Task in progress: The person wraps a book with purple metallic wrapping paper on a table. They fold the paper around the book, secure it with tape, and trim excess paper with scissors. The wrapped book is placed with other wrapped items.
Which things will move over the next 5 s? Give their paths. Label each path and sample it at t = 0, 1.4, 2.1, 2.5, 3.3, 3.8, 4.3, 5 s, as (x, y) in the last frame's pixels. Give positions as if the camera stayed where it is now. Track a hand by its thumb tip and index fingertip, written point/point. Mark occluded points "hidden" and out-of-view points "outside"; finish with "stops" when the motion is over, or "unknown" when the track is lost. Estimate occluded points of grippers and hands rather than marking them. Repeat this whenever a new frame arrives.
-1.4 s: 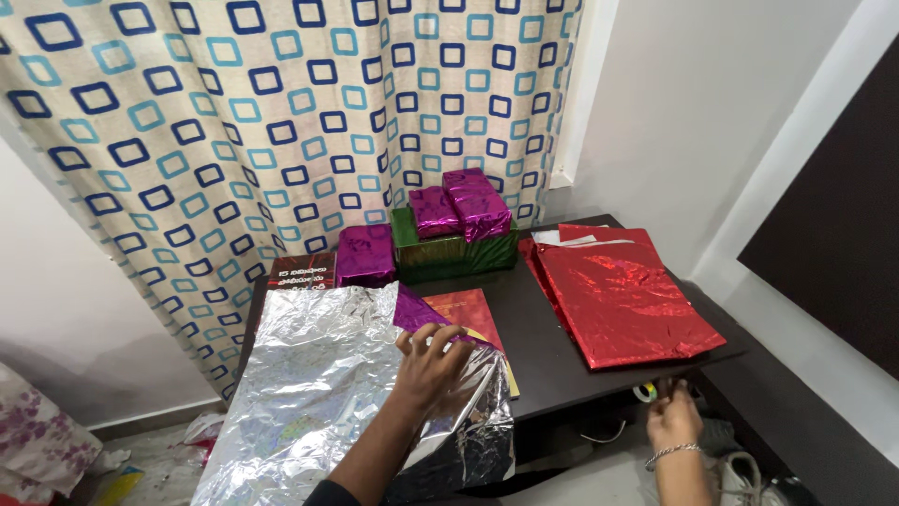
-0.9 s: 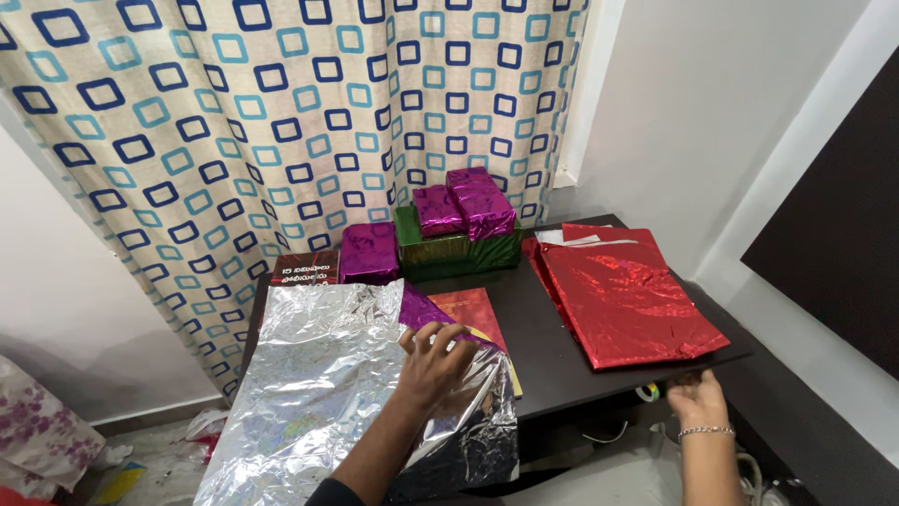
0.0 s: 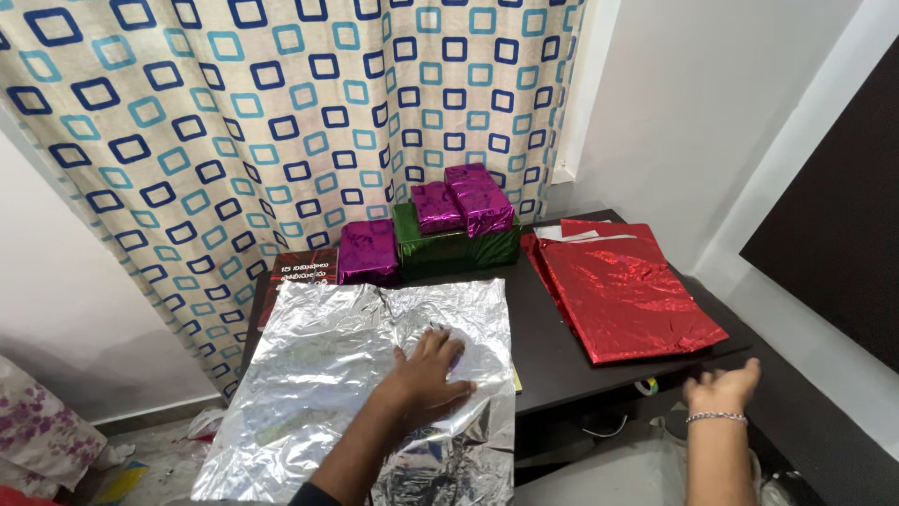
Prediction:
purple and silver metallic wrapping sheet: (368, 387) (328, 393) (395, 380) (401, 385) (390, 381) stops
orange and yellow mathematics book: (515, 377) (498, 371) (574, 339) (490, 345) (462, 359) (436, 365) (428, 368) (428, 368)
left hand: (473, 384)/(459, 340) (418, 375)/(402, 337) (486, 369)/(467, 329) (427, 315)/(423, 293) (444, 380)/(428, 333) (417, 392)/(401, 343) (300, 369)/(250, 351) (292, 381)/(267, 378)
right hand: (761, 359)/(728, 353) (549, 426)/(540, 408) (619, 274)/(622, 271) (515, 289)/(509, 290) (511, 349)/(518, 322) (511, 349)/(507, 334) (482, 352)/(478, 335) (445, 382)/(460, 352)

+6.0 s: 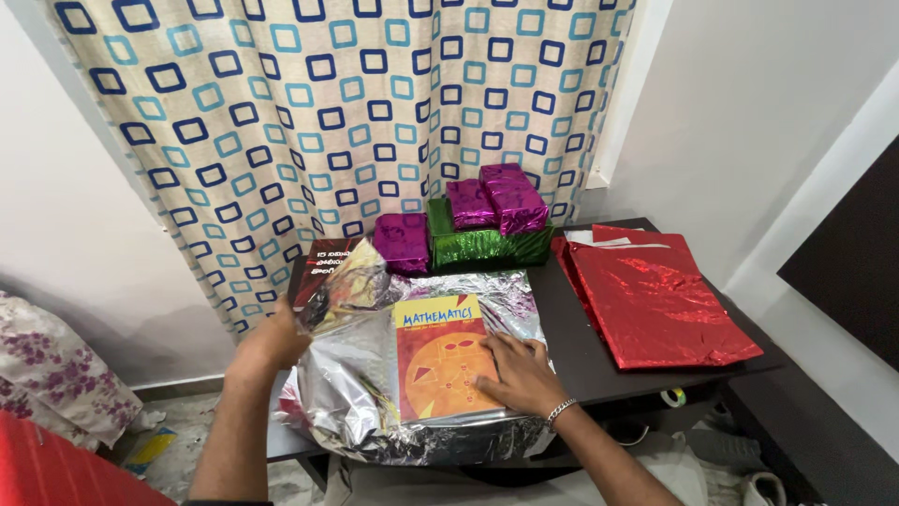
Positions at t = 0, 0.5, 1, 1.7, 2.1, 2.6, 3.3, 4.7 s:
purple and silver metallic wrapping sheet: (414, 363) (413, 366) (435, 354) (458, 344) (463, 344) (458, 346) stops
orange and yellow mathematics book: (447, 356) (445, 356) (464, 342) (477, 328) (472, 331) (472, 331) (460, 339) (443, 342)
left hand: (306, 329)/(284, 297) (409, 384)/(399, 321) (445, 371)/(442, 327) (458, 349)/(453, 313) (369, 326)/(348, 304) (358, 342)/(350, 328) (344, 372)/(347, 343) (406, 383)/(404, 340)
right hand: (478, 379)/(487, 342) (516, 347)/(554, 320) (538, 314)/(551, 316) (559, 302)/(571, 308) (512, 307)/(525, 301) (488, 349)/(501, 319) (486, 362)/(492, 327) (475, 393)/(480, 341)

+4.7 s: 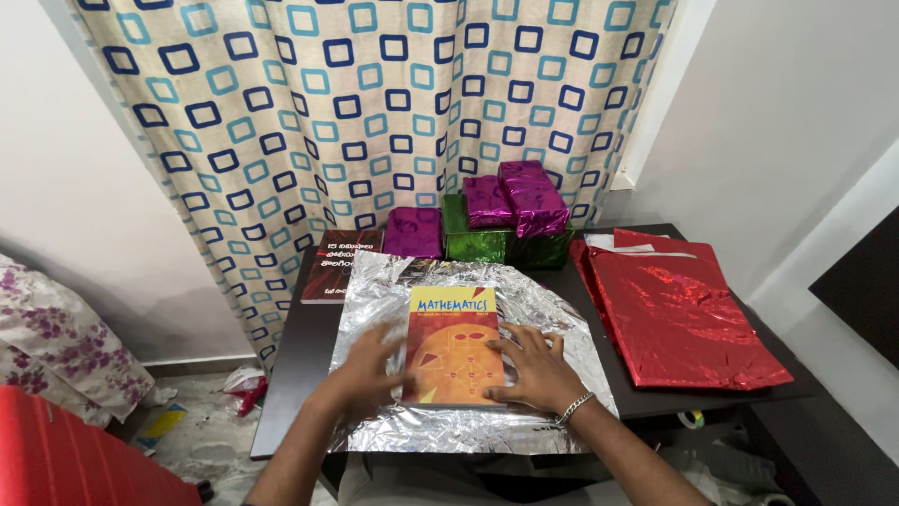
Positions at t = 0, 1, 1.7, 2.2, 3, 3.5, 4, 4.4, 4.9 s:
purple and silver metallic wrapping sheet: (468, 351) (490, 355) (499, 357) (501, 357) stops
orange and yellow mathematics book: (454, 344) (475, 343) stops
small roll of clear tape: (691, 417) (691, 417) (691, 417) (691, 417) (691, 417) (691, 417) (690, 422) (702, 428) (710, 406)
left hand: (414, 382)/(414, 338) (430, 326)/(426, 292) (443, 334)/(441, 299) (466, 337)/(463, 295) (475, 402)/(466, 344) (489, 341)/(489, 325) (490, 329)/(487, 325) stops
right hand: (483, 399)/(493, 345) (484, 392)/(489, 341) (489, 381)/(496, 344) (490, 392)/(498, 351) (494, 391)/(498, 354) (708, 396)/(710, 401) (703, 413)/(699, 417) (702, 409)/(695, 422) (706, 389)/(701, 390)

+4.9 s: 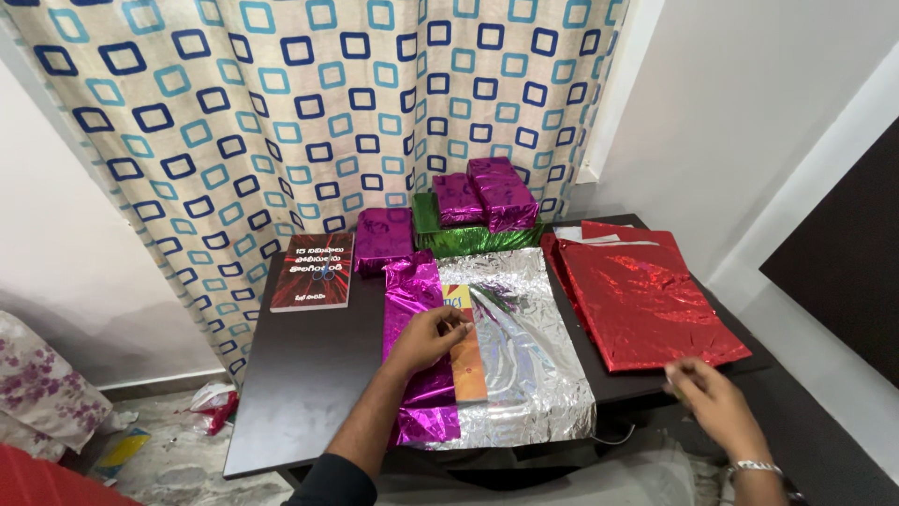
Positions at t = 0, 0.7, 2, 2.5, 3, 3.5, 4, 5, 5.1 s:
small roll of clear tape: (680, 389) (447, 314) (466, 323) (461, 326) (461, 334) (462, 337) (460, 330) (457, 317) (462, 314)
small blue-handled scissors: (323, 270) (323, 270) (327, 272) (413, 301) (463, 298) (483, 304) (494, 302) (480, 306) (480, 308)
left hand: (468, 329)/(465, 325) (455, 322)/(451, 296) (332, 280)/(310, 276) (423, 308)/(426, 307) (458, 311)/(449, 291) (460, 302)/(458, 286) (476, 310)/(492, 296) (462, 333)/(450, 284) (459, 327)/(449, 285)
right hand: (675, 373)/(670, 374) (454, 322)/(451, 311) (459, 327)/(460, 318) (451, 331)/(452, 320) (471, 313)/(474, 306) (473, 317)/(465, 309) (482, 308)/(481, 307) (472, 314)/(470, 314) (472, 315)/(468, 316)

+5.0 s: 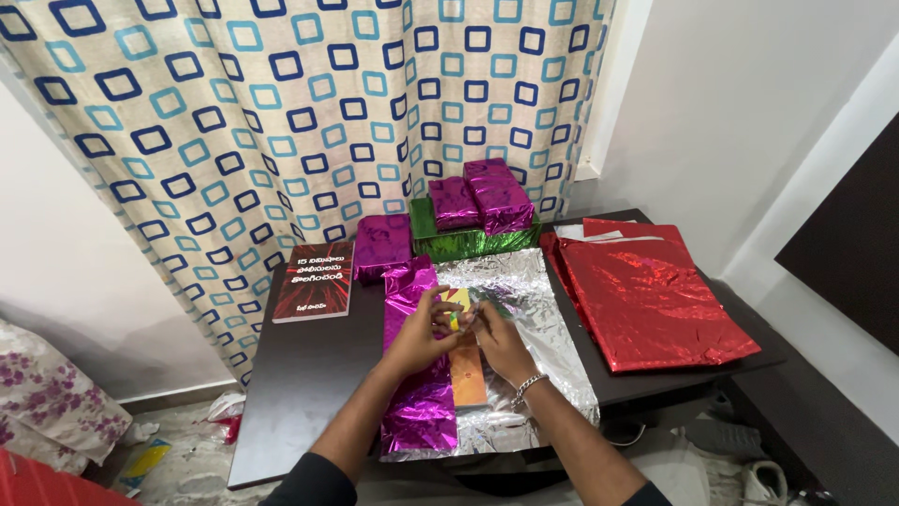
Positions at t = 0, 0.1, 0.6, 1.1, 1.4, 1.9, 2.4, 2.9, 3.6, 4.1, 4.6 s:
small blue-handled scissors: (476, 309) (477, 311) (474, 309) (477, 313) (480, 316) (483, 320) (483, 320) (480, 322) (467, 326) (582, 295) (622, 322)
left hand: (461, 337)/(447, 288) (458, 331)/(446, 289) (450, 322)/(454, 308) (440, 309)/(445, 307) (440, 306)/(443, 305) (450, 325)/(442, 292) (454, 329)/(440, 290) (459, 336)/(447, 313) (458, 336)/(446, 309) stops
right hand: (470, 318)/(468, 318) (470, 319)/(466, 320) (466, 321)/(461, 325) (465, 319)/(465, 325) (464, 321)/(463, 323) (466, 324)/(478, 315) (479, 346)/(498, 322) (478, 344)/(490, 317) (474, 337)/(481, 323) (575, 296)/(589, 291) (628, 329)/(642, 323)

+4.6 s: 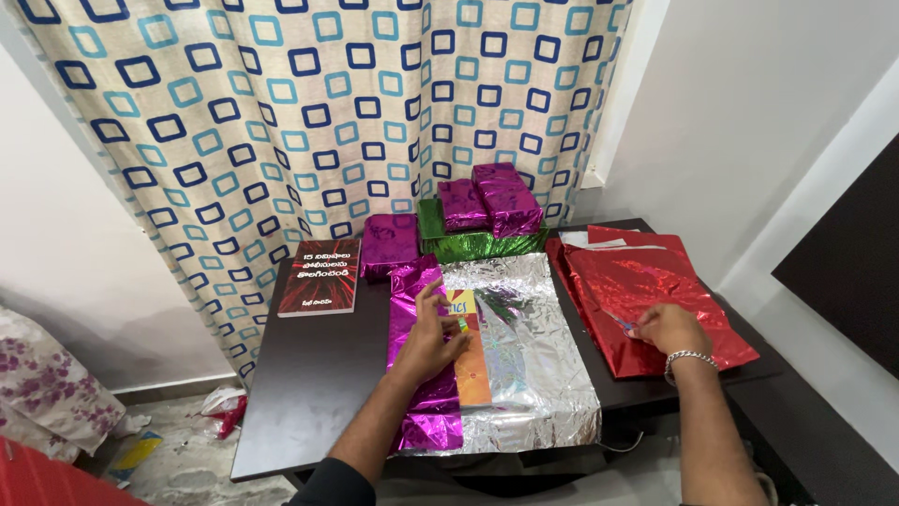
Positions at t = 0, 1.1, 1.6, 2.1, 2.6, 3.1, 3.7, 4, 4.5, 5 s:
small roll of clear tape: (459, 325) (494, 339) (684, 415) (677, 406) (673, 398) stops
left hand: (470, 334)/(450, 304) (480, 355)/(454, 292) (465, 328)/(445, 302) (465, 329)/(445, 303) (467, 327)/(449, 298) (447, 322)/(445, 287) (457, 323)/(465, 305) (457, 329)/(466, 303) (443, 320)/(436, 286) (443, 324)/(446, 303)
right hand: (631, 334)/(645, 328) (506, 342)/(503, 338) (689, 406)/(686, 407) (685, 396)/(690, 392) (677, 391)/(705, 372) (692, 372)/(713, 364) (479, 316)/(485, 290) (472, 312)/(469, 296) (480, 313)/(477, 305) (466, 326)/(463, 319)

